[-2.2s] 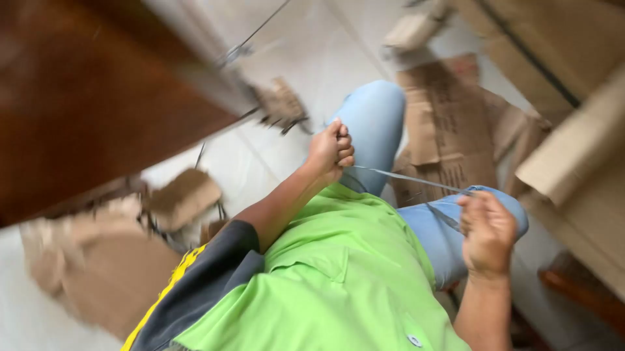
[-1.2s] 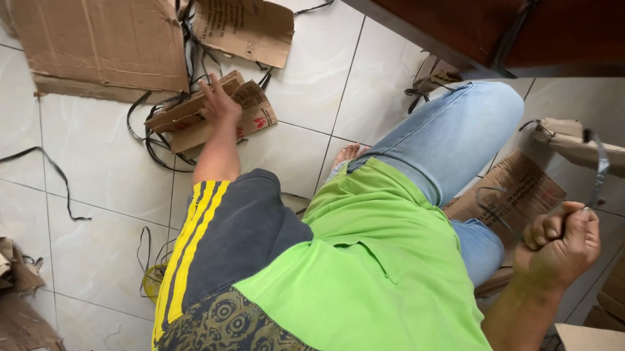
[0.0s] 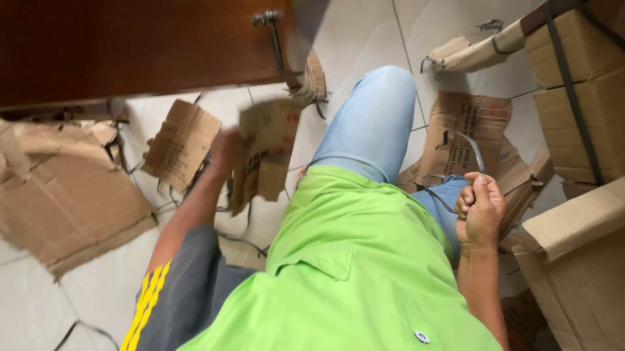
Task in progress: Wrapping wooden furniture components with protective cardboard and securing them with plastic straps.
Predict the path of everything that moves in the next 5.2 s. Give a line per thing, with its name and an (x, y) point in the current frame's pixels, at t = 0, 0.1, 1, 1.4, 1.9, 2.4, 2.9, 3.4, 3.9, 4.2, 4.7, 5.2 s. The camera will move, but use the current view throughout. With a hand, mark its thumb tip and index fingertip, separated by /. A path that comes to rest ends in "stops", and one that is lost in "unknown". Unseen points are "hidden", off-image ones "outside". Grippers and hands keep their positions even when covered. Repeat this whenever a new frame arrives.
short dark plastic strap: (478, 164) (478, 169) (476, 159) (473, 176) outside outside outside outside outside outside outside outside
folded printed cardboard piece: (266, 151) (266, 143) (276, 138) (295, 160) outside outside outside outside outside hidden hidden hidden
left hand: (254, 138)/(244, 130) (255, 124)/(236, 110) (288, 169)/(281, 159) (271, 144)/(275, 147) outside outside (615, 131)/outside outside outside outside outside outside
right hand: (482, 177)/(470, 176) (483, 185)/(471, 184) (474, 180)/(464, 178) (475, 201)/(460, 196) outside outside outside outside outside outside outside unknown

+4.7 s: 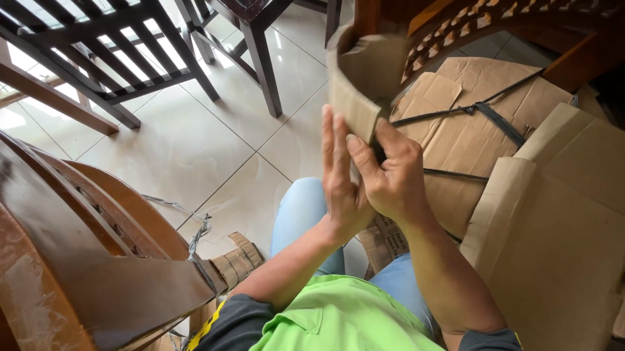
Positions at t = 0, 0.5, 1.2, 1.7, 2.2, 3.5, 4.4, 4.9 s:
short dark plastic strap: (423, 138) (404, 149) (475, 146) (498, 156) (504, 173) (543, 206) (482, 169) (440, 143)
folded printed cardboard piece: (363, 83) (386, 77) (428, 66) (452, 82) (459, 88) (433, 126) (419, 108) (406, 97)
left hand: (368, 158)/(337, 118) (386, 101)/(343, 50) (403, 75)/(373, 55) (403, 79)/(378, 53) (403, 81)/(395, 68) (383, 79)/(361, 87) (393, 79)/(380, 60) (334, 55)/(323, 42)
right hand: (351, 139)/(352, 127) (414, 64)/(412, 73) (508, 71)/(489, 85) (579, 109)/(584, 118) (513, 121)/(535, 118) (500, 131)/(498, 147) (461, 58)/(453, 68) (418, 46)/(408, 49)

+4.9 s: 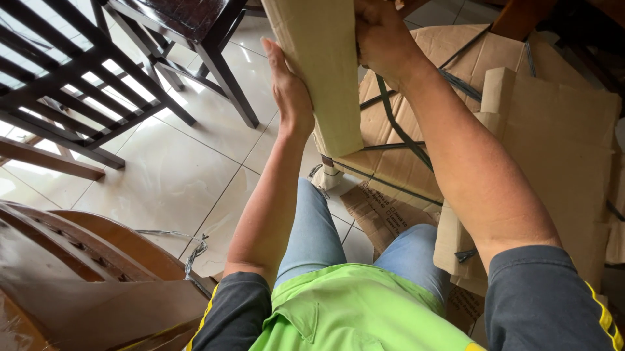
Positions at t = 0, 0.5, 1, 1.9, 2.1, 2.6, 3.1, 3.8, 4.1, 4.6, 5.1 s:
short dark plastic strap: (389, 109) (384, 110) (352, 38) (334, 52) (336, 66) (325, 61) (330, 84) (308, 105) (303, 102) (307, 103) (309, 88)
folded printed cardboard piece: (327, 68) (325, 68) (297, 72) stops
left hand: (268, 48)/(263, 40) (291, 22)/(293, 3) (257, 48)/(272, 39) (311, 84)/(311, 68) (324, 85)/(321, 70) (321, 84)/(327, 74) (331, 90)/(341, 83) (302, 101)/(311, 99) (293, 87)/(309, 104) (294, 95)/(310, 105) (304, 98)/(294, 84)
right hand: (345, 22)/(334, 27) (351, 13)/(363, 29) (338, 39)/(352, 21) (335, 73)/(337, 51) (343, 93)/(351, 65) (334, 118)/(335, 106) (335, 84)/(339, 48) (319, 154)/(315, 156) (322, 188)/(319, 195) (319, 107)/(307, 87) (327, 85)/(317, 97)

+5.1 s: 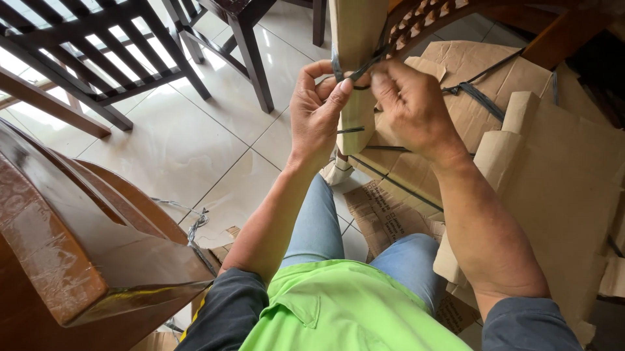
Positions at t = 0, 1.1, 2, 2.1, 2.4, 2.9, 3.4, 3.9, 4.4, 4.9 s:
short dark plastic strap: (355, 74) (357, 47) (358, 43) (357, 44) (359, 42) (400, 127) (333, 50) (330, 51) (329, 53) (347, 55)
left hand: (350, 84)/(341, 68) (316, 59)/(318, 55) (337, 48)/(336, 43) (338, 48)/(334, 51) (333, 42)/(316, 63) (314, 54)/(308, 68) (324, 84)/(335, 74) (321, 65)/(325, 63) (323, 73)/(308, 62) (314, 63)/(302, 52)
right hand: (375, 74)/(361, 85) (434, 10)/(435, 32) (407, 26)/(439, 17) (375, 41)/(389, 32) (394, 25)/(395, 49) (399, 42)/(396, 64) (327, 85)/(317, 51) (340, 78)/(328, 57) (325, 62)/(325, 74) (403, 31)/(398, 37)

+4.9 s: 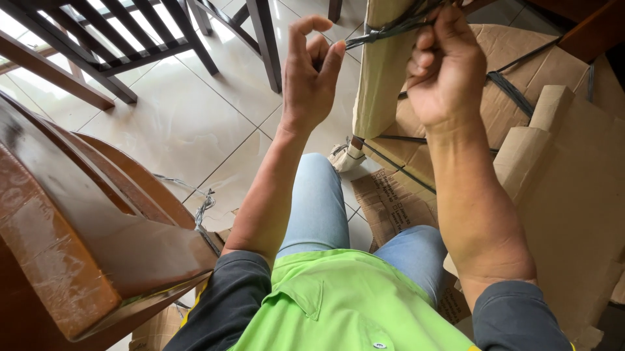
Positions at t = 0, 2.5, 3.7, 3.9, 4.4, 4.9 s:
long dark plastic strap: hidden (260, 264) (359, 119) (383, 126) (369, 123) (354, 106)
left hand: (341, 42)/(328, 28) (259, 269)/(262, 279) (285, 178)/(275, 142) (363, 160)/(345, 114) (309, 133)/(311, 151) (275, 111)/(288, 126)
right hand: (445, 10)/(438, 17) (407, 129)/(391, 125) (454, 103)/(413, 98) (462, 122)/(446, 135) unknown

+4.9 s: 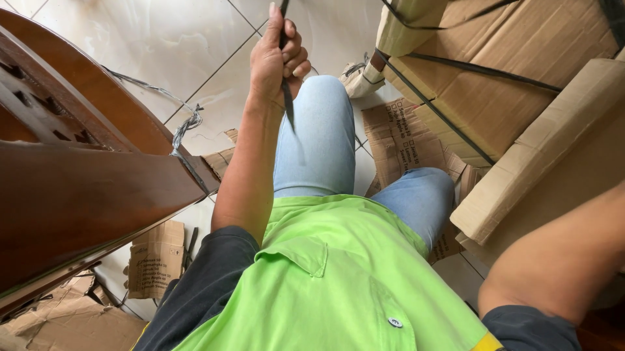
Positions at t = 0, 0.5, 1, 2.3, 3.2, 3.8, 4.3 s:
long dark plastic strap: (391, 14) (316, 104) (366, 113) (435, 125) (430, 120) (433, 121) (436, 128)
left hand: (276, 11)/(293, 37) (261, 29)/(287, 46) (262, 54)/(246, 67) (431, 117)/(430, 124) (435, 128)/(426, 131) (443, 125)/(438, 128) (434, 140)/(440, 131)
right hand: (575, 83)/(567, 59) (320, 143)/(317, 155) (472, 146)/(462, 145) (430, 131)/(430, 139) (446, 124)/(438, 120) (445, 125)/(440, 118) (465, 117)/(457, 125)

